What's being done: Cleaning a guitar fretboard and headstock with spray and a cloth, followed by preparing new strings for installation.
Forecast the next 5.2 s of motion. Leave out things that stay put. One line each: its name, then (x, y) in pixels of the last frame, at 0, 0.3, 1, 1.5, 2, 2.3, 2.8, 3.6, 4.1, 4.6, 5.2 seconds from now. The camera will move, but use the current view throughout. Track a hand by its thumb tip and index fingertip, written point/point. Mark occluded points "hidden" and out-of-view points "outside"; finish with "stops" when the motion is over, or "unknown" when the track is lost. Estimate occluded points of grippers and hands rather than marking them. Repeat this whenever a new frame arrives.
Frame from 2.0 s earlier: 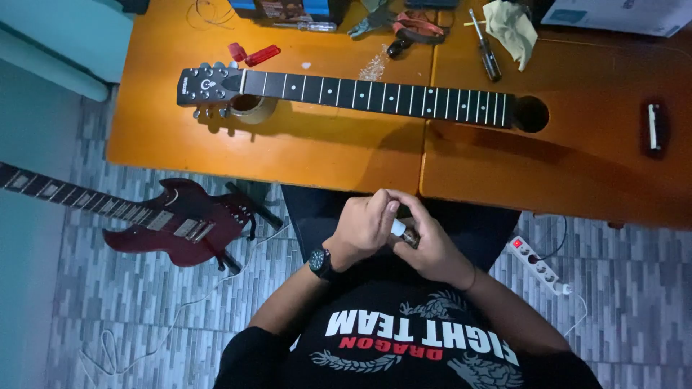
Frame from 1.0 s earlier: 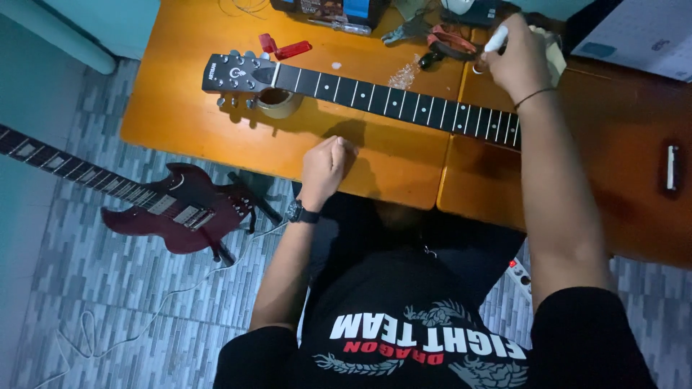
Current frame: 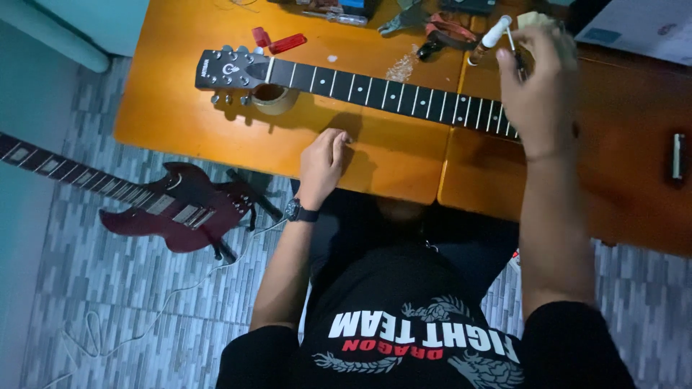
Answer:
pale yellow cloth: (535, 24) (535, 24) (540, 33) (463, 154) (435, 186) (435, 187) (441, 196) (445, 201) (523, 117) (495, 122) (490, 119)
left hand: (343, 136)/(348, 141) (353, 144)/(350, 145) (356, 146)/(352, 145) (410, 163)/(420, 147) (411, 186)/(412, 174) (405, 182)/(408, 173) (412, 184)/(395, 157) (413, 192)/(436, 182) (478, 132)/(478, 97) (265, 106)/(295, 94) (259, 107)/(302, 90)
right hand: (505, 49)/(514, 40) (554, 120)/(552, 117) (544, 57)/(545, 60) (474, 164)/(465, 159) (450, 195)/(450, 171) (449, 189)/(449, 182) (474, 193)/(472, 191) (463, 214)/(463, 187) (544, 139)/(549, 117) (469, 148)/(515, 100) (457, 147)/(506, 103)

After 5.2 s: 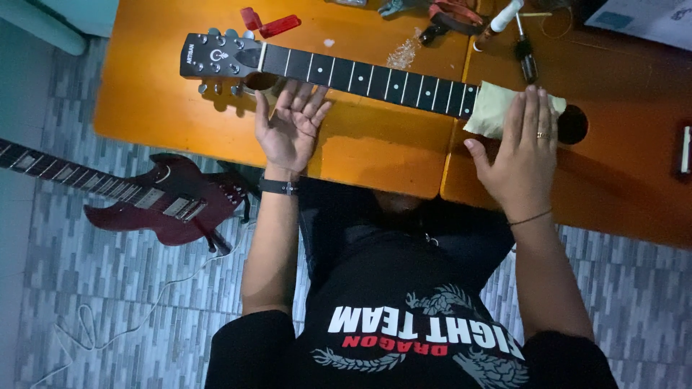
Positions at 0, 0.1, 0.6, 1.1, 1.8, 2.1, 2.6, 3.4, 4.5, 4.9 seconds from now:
pale yellow cloth: (506, 112) (505, 112) (464, 105) (520, 115) (510, 110) (483, 108) (415, 96) (322, 72) (286, 67) (276, 59)
left hand: (253, 97)/(299, 77) (254, 96)/(300, 78) (251, 98)/(301, 78) (251, 100)/(301, 77) (257, 96)/(300, 77) (250, 99)/(300, 81) (250, 100)/(300, 84) (240, 98)/(300, 80) (236, 105)/(296, 92) (234, 107)/(295, 83)
right hand: (465, 140)/(519, 93) (459, 140)/(516, 93) (424, 134)/(469, 86) (477, 137)/(532, 96) (454, 139)/(522, 90) (430, 141)/(487, 86) (367, 141)/(412, 79) (282, 125)/(311, 53) (251, 122)/(281, 53) (226, 110)/(264, 37)

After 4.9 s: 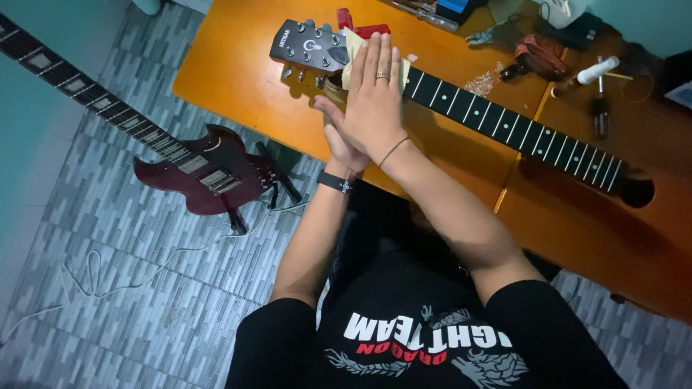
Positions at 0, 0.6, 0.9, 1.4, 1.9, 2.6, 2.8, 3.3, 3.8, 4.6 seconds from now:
pale yellow cloth: (370, 63) (413, 84) (435, 93) (388, 67) (421, 86) (520, 130) (538, 135) (515, 133) (578, 159) (620, 170)
left hand: (314, 97)/(377, 88) (317, 96)/(384, 81) (315, 99)/(377, 84) (318, 95)/(381, 81) (318, 98)/(375, 86) (319, 101)/(383, 92) (321, 100)/(381, 93) (322, 102)/(379, 98) (328, 100)/(385, 97) (451, 149)/(501, 143)
right hand: (311, 99)/(363, 40) (369, 130)/(413, 70) (389, 135)/(435, 81) (342, 114)/(380, 56) (380, 136)/(421, 73) (471, 161)/(523, 118) (483, 166)/(537, 127) (441, 150)/(493, 104) (510, 177)/(575, 138) (542, 177)/(620, 146)

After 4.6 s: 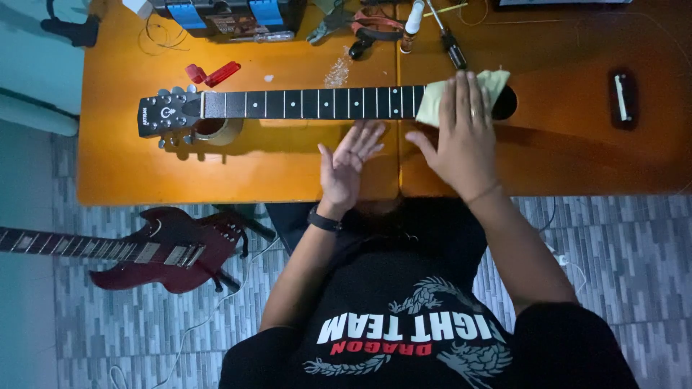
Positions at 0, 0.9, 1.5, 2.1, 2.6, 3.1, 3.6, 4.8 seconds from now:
pale yellow cloth: (461, 98) (447, 102) (342, 105) (362, 102) (452, 93) (468, 106) (482, 113) (494, 83)
left hand: (318, 146)/(363, 120) (292, 143)/(351, 121) (288, 132)/(345, 115) (288, 146)/(338, 123) (289, 144)/(342, 118) (292, 143)/(344, 117) (292, 144)/(345, 118) (297, 142)/(346, 118)
right hand: (405, 134)/(451, 78) (381, 157)/(428, 101) (291, 173)/(309, 103) (327, 156)/(333, 96) (415, 146)/(441, 96) (433, 153)/(453, 114) (427, 160)/(463, 117) (458, 118)/(458, 77)

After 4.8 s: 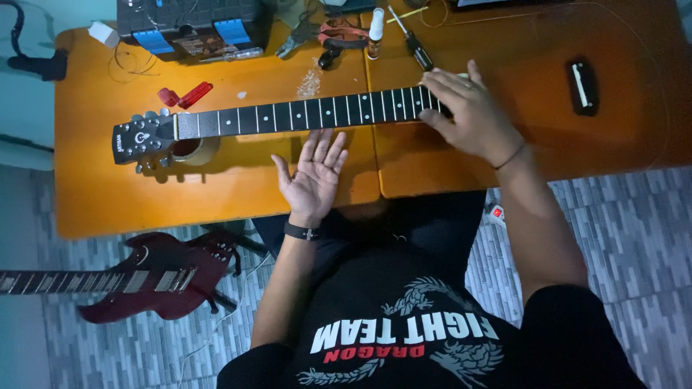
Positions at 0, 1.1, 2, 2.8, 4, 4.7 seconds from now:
pale yellow cloth: (454, 82) (568, 73) (520, 66) (540, 73) (501, 94) (543, 80)
left hand: (273, 156)/(318, 128) (275, 155)/(319, 128) (274, 154)/(318, 128) (273, 154)/(317, 128) (398, 135)/(376, 150) (398, 132)/(390, 131)
right hand: (423, 119)/(421, 79) (634, 49)/(585, 42) (516, 82)/(518, 59) (505, 88)/(522, 54) (437, 129)/(479, 71) (481, 102)/(524, 53)

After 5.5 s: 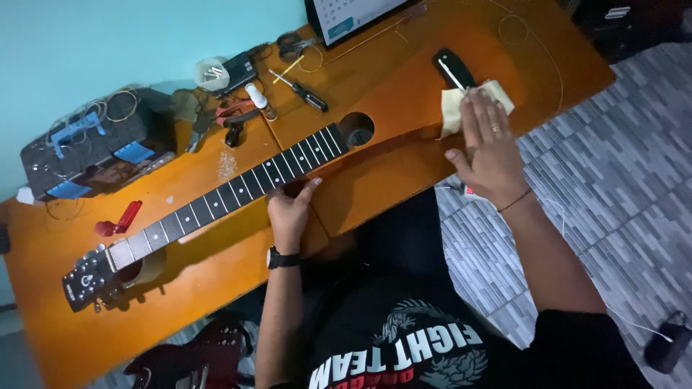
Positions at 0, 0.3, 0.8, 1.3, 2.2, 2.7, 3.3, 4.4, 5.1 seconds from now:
pale yellow cloth: (474, 106) (497, 80) (449, 31) (486, 74) (437, 38) (450, 85) (483, 92) (460, 68) (435, 55)
left hand: (318, 173)/(307, 200) (317, 179)/(307, 182) (314, 182)/(307, 182) (314, 179)/(309, 182) (314, 183)/(304, 185) (316, 177)/(306, 198) (316, 183)/(299, 188) (316, 183)/(308, 189) (314, 183)/(306, 188)
right hand: (442, 152)/(462, 100) (469, 103)/(480, 64) (431, 53)/(425, 22) (455, 126)/(458, 67) (413, 76)/(412, 46) (420, 163)/(426, 117) (450, 115)/(472, 70) (441, 109)/(439, 72) (408, 102)/(408, 65)

